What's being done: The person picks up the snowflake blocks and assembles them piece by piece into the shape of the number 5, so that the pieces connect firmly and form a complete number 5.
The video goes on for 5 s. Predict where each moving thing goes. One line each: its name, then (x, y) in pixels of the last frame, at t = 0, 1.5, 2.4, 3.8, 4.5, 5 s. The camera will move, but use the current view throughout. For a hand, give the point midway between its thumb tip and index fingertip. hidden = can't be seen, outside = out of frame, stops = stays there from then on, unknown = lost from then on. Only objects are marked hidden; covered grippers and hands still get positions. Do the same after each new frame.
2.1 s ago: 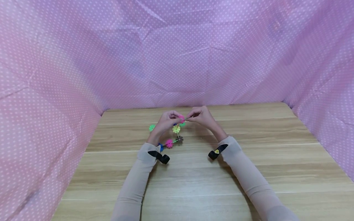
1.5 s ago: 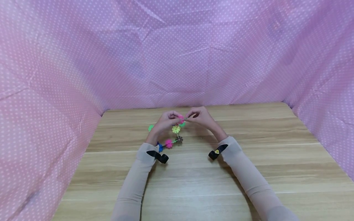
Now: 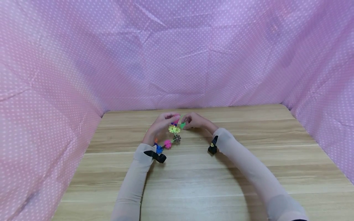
light green snowflake block: (183, 125) (189, 117) (185, 114) (184, 115) (183, 114) (178, 111)
right hand: (182, 127) (187, 116) (186, 113) (184, 114) (183, 113) (182, 118)

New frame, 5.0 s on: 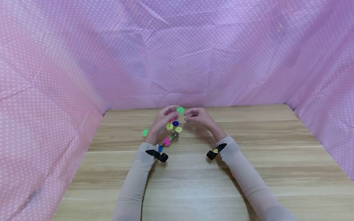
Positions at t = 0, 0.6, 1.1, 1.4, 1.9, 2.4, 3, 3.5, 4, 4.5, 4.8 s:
yellow snowflake block: (179, 130) (179, 130) (178, 129) (181, 129) (185, 128) (188, 121) (188, 116) (186, 114) stops
right hand: (184, 117) (179, 130) (177, 131) (180, 131) (184, 129) (187, 121) (188, 115) (187, 115) stops

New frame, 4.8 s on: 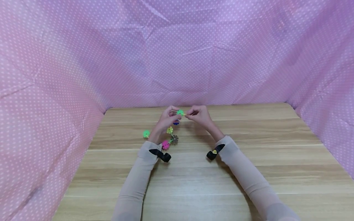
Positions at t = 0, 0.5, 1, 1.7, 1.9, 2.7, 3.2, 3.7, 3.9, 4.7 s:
light green snowflake block: (180, 113) (179, 113) (177, 112) (173, 111) stops
yellow snowflake block: (185, 114) (184, 114) (182, 113) (178, 112) (178, 112) (177, 112) (179, 114) stops
dark blue snowflake block: (176, 123) (176, 123) (176, 123) (176, 123) (176, 123) (178, 123) (183, 123) (187, 119) (187, 117) (186, 115)
right hand: (185, 115) (184, 115) (184, 116) (182, 125) (178, 124) (177, 124) (182, 123) (186, 119) (187, 117) (186, 114)

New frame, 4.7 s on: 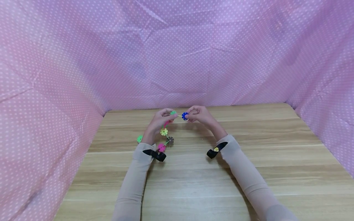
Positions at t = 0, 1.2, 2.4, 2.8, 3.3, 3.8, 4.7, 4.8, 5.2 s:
light green snowflake block: (173, 114) (174, 113) (174, 114) (173, 115) (166, 114) stops
yellow snowflake block: (180, 115) (180, 116) (180, 117) (180, 117) (172, 114) (167, 113) stops
dark blue snowflake block: (185, 116) (185, 117) (184, 117) (183, 118) (177, 114) (172, 113) stops
left hand: (175, 114) (176, 114) (176, 115) (177, 116) (173, 114) (168, 112) stops
right hand: (185, 115) (185, 116) (184, 116) (183, 117) (182, 119) (175, 122) (170, 124) stops

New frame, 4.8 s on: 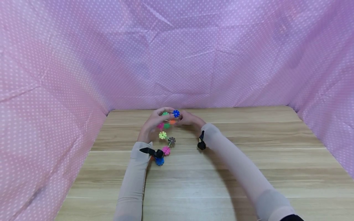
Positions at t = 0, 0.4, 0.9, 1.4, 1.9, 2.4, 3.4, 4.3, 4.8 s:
multicolored snowflake block assembly: (163, 135) (164, 136) (165, 136) (166, 136) (167, 136) (168, 136) (172, 138) (174, 140) (175, 140)
orange snowflake block: (173, 122) (175, 124) (182, 125) (187, 122) (188, 116) (188, 114) stops
right hand: (172, 124) (174, 125) (181, 125) (186, 122) (187, 117) stops

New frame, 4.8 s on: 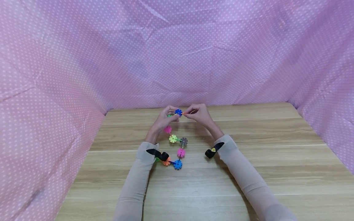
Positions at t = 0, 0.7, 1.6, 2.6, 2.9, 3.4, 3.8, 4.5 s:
light green snowflake block: (169, 116) (170, 116) (167, 124) (161, 121) (161, 121) (161, 121) (162, 121) (166, 123)
dark blue snowflake block: (178, 113) (179, 113) (175, 113) (167, 111) (167, 111) (168, 111) (168, 112) (173, 113)
orange snowflake block: (184, 114) (184, 113) (181, 114) (173, 112) (173, 112) (173, 112) (174, 113) (179, 115)
green snowflake block: (166, 125) (166, 125) (166, 125) (166, 125) (166, 125) (165, 125) (172, 127) (183, 127)
left hand: (177, 113) (177, 113) (175, 114) (166, 112) (167, 112) (167, 112) (168, 113) (174, 114)
right hand: (184, 114) (182, 114) (183, 115) (170, 122) (167, 125) (165, 127) (171, 128) (182, 127)

